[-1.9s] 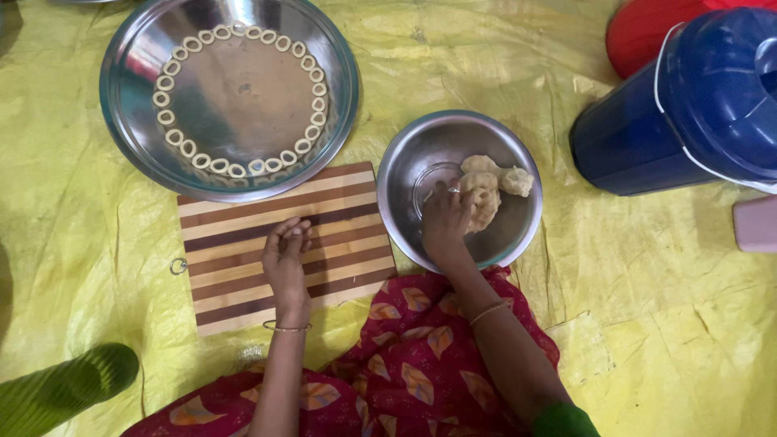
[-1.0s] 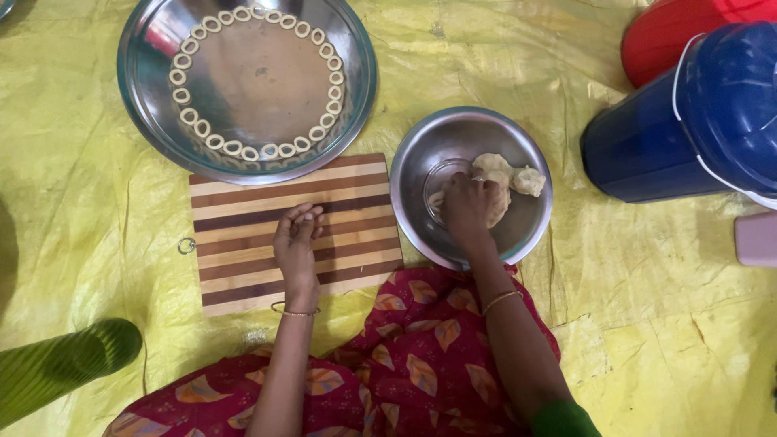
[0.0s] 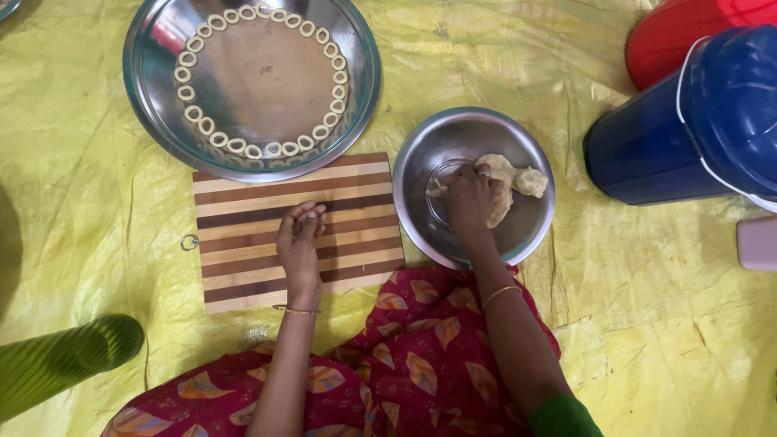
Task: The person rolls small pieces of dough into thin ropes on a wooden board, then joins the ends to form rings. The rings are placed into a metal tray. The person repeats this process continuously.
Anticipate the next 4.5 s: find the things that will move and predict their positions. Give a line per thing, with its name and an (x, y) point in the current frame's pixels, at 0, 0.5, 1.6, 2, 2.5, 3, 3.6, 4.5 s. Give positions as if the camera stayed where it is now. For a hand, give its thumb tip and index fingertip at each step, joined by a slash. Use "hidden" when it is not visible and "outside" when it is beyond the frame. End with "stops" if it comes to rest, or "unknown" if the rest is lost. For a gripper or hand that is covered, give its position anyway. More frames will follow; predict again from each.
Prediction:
small piece of dough: (437, 191) (438, 192) (334, 235) (333, 244) hidden hidden (419, 413) hidden
left hand: (311, 214)/(313, 203) (312, 214)/(314, 204) (309, 207)/(344, 190) (330, 214)/(338, 189) (297, 227)/(345, 195) (317, 232)/(355, 213) (373, 343)/(431, 320) unknown
right hand: (446, 189)/(445, 184) (447, 192)/(440, 182) (342, 240)/(341, 228) (350, 212)/(352, 195) (327, 194)/(345, 159) (348, 203)/(369, 161) (397, 391)/(398, 338) unknown

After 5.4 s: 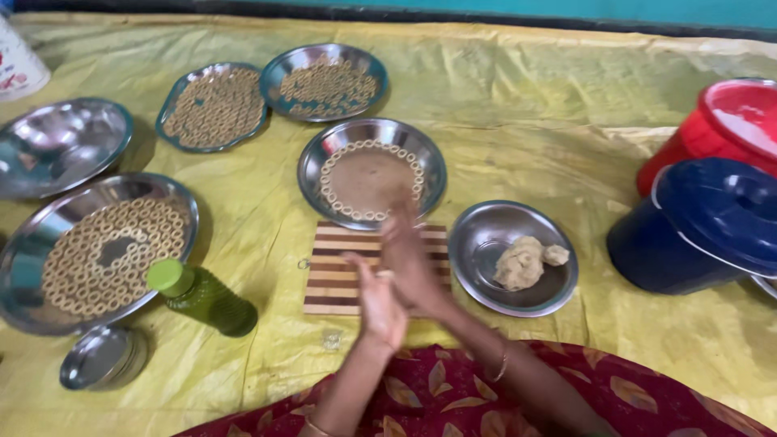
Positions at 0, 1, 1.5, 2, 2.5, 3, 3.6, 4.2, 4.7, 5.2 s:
small piece of dough: (387, 277) (415, 268) (428, 263) (414, 270) (401, 276) (383, 275) (424, 279) (390, 272) (373, 265) (356, 256)
left hand: (352, 258)/(382, 235) (354, 251)/(389, 218) (378, 246)/(437, 232) (353, 257)/(382, 235) (361, 254)/(407, 234) (350, 257)/(385, 239) (384, 243)/(446, 234) (371, 251)/(411, 234) (366, 249)/(397, 225) (298, 228)/(347, 184)
right hand: (374, 233)/(373, 199) (372, 240)/(388, 210) (440, 201)/(448, 167) (355, 261)/(364, 220) (407, 228)/(417, 194) (384, 236)/(402, 195) (446, 197)/(465, 168) (384, 224)/(403, 184) (365, 253)/(378, 214) (412, 235)/(403, 230)

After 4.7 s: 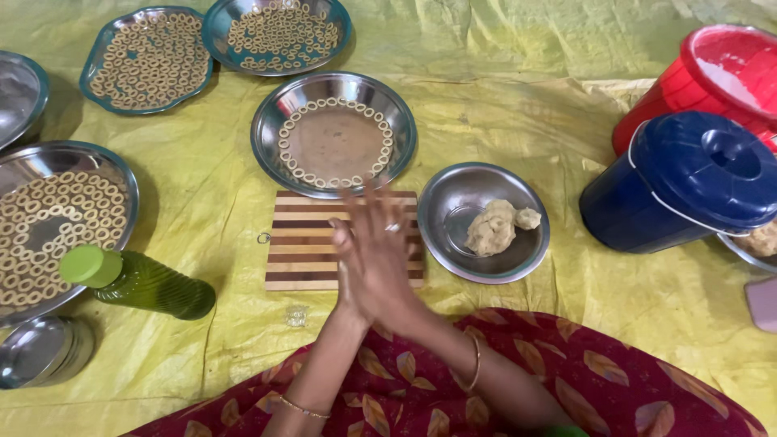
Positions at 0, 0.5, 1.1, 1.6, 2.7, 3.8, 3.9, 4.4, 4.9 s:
small piece of dough: (348, 250) (328, 241) (391, 265) hidden hidden hidden hidden (408, 249) (370, 227)
left hand: (340, 232)/(375, 205) (261, 210)/(318, 159) (319, 204)/(385, 178) (359, 226)/(414, 205) (341, 227)/(357, 197) (350, 233)/(393, 216) (352, 231)/(397, 214) (377, 226)/(415, 211) (336, 201)/(363, 173)
right hand: (338, 238)/(353, 194) (391, 217)/(381, 211) (374, 239)/(371, 235) (372, 209)/(387, 168) (345, 290)/(331, 233) (386, 221)/(385, 167) (388, 218)/(391, 166) (412, 184)/(431, 144) (402, 196)/(386, 208)

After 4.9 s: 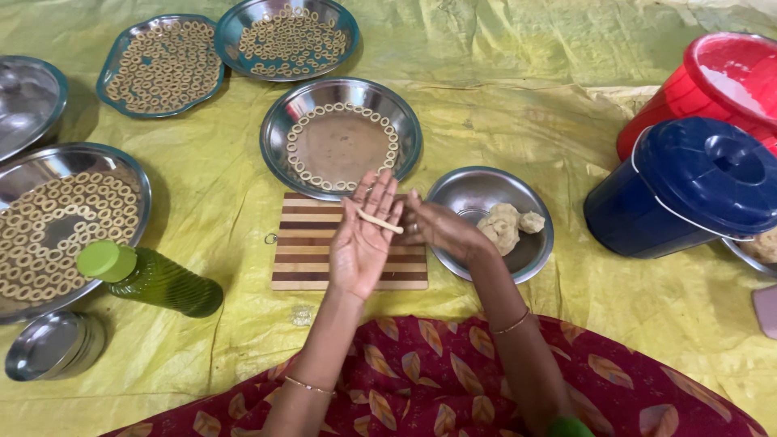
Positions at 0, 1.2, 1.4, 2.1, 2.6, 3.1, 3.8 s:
small piece of dough: (380, 222) (389, 253) (389, 263) (391, 301) (392, 331) (399, 291) (408, 241)
left hand: (347, 197)/(373, 170) (348, 209)/(408, 190) (367, 218)/(418, 205) (330, 223)/(353, 190) (343, 221)/(359, 196) (358, 226)/(391, 212) (393, 210)/(418, 194)
right hand: (412, 192)/(395, 204) (386, 216)/(390, 198) (396, 199)/(403, 151) (379, 239)/(369, 192) (378, 230)/(370, 191) (388, 207)/(395, 169) (438, 171)/(425, 168)

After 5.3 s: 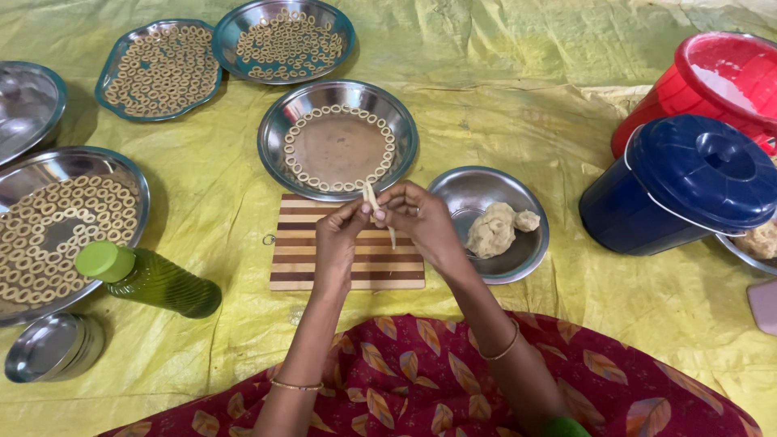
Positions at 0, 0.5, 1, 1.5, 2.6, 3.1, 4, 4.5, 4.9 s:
small piece of dough: (378, 209) (357, 208) (388, 231) (386, 237) (349, 243) (339, 242) hidden hidden (378, 251)
left hand: (369, 208)/(374, 199) (353, 198)/(371, 192) (383, 211)/(397, 201) (389, 215)/(403, 218) (313, 192)/(356, 194) (286, 196)/(345, 174) (353, 224)/(382, 206) (361, 226)/(379, 203) (363, 222)/(388, 205)
right hand: (379, 214)/(379, 201) (397, 198)/(392, 184) (396, 203)/(387, 186) (404, 196)/(403, 192) (519, 200)/(521, 199) (505, 182)/(513, 178) (364, 238)/(355, 175) (381, 255)/(371, 188) (387, 223)/(383, 167)

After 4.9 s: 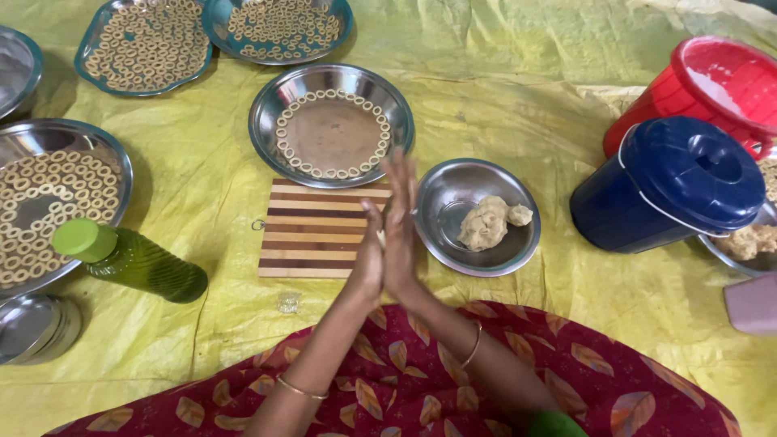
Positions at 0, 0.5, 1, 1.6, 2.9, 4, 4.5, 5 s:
small piece of dough: (381, 239) (398, 240) (407, 237) (420, 234) (406, 228) (400, 252) (407, 248) hidden
left hand: (367, 209)/(390, 193) (365, 202)/(422, 205) (385, 217)/(397, 219) (381, 204)/(444, 205) (355, 213)/(415, 196) (373, 209)/(404, 204) (368, 203)/(414, 202) (361, 211)/(383, 186)
right hand: (394, 209)/(391, 153) (417, 161)/(414, 142) (380, 199)/(374, 160) (425, 166)/(434, 134) (430, 157)/(451, 123) (414, 180)/(413, 139) (403, 168)/(414, 132) (349, 208)/(364, 162)

